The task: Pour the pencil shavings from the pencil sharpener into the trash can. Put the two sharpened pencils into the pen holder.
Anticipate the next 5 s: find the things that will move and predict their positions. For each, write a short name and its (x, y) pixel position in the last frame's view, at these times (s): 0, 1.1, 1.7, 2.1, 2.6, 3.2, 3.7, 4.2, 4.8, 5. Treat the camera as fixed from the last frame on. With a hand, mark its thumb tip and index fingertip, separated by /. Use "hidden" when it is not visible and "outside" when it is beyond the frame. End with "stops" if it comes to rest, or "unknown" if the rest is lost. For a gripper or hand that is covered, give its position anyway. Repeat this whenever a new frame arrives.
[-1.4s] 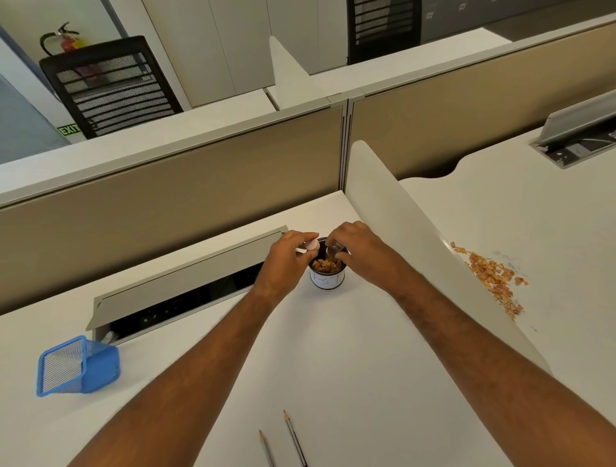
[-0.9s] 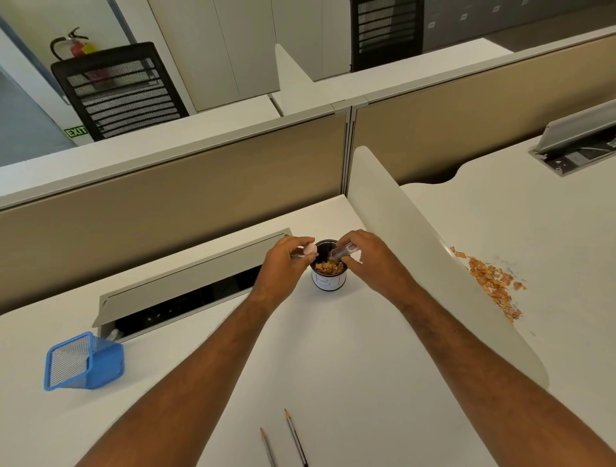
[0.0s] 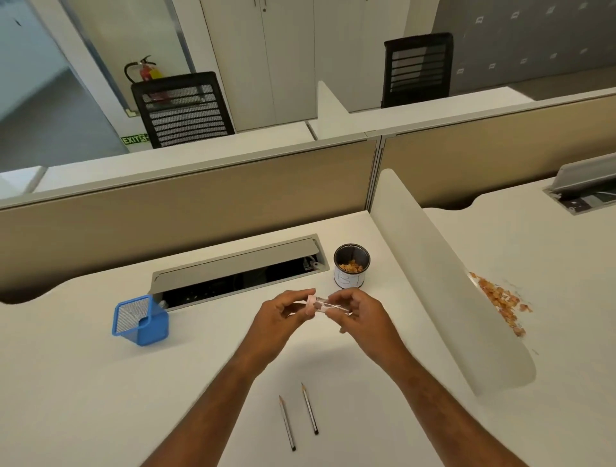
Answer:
small pink and clear pencil sharpener: (318, 304) outside (285, 455) (328, 405) (325, 397) (313, 399) (302, 401) stops
sharpened striped pencil: (288, 424) (288, 424) (288, 424) (289, 421) (282, 402) (154, 346) (131, 315) (134, 315) (143, 330) (143, 330)
sharpened striped pencil: (310, 408) (310, 408) (310, 408) (310, 408) (310, 408) (310, 408) (310, 408) (303, 397) (243, 366) (189, 328)
left hand: (313, 304)/(315, 287) (262, 429)/(269, 405) (281, 430)/(280, 418) (288, 410)/(275, 417) (273, 412)/(268, 413) (144, 339)/(140, 337) (117, 302)/(118, 303) (126, 317)/(123, 314) (176, 400)/(164, 388) (195, 405)/(173, 381)
right hand: (328, 310)/(331, 300) (282, 405)/(278, 438) (306, 441)/(313, 441) (339, 401)/(353, 409) (335, 396)/(352, 404) (318, 399)/(330, 405) (294, 408)/(308, 401) (314, 424)/(315, 418) (251, 367)/(250, 367) (194, 323)/(192, 324)

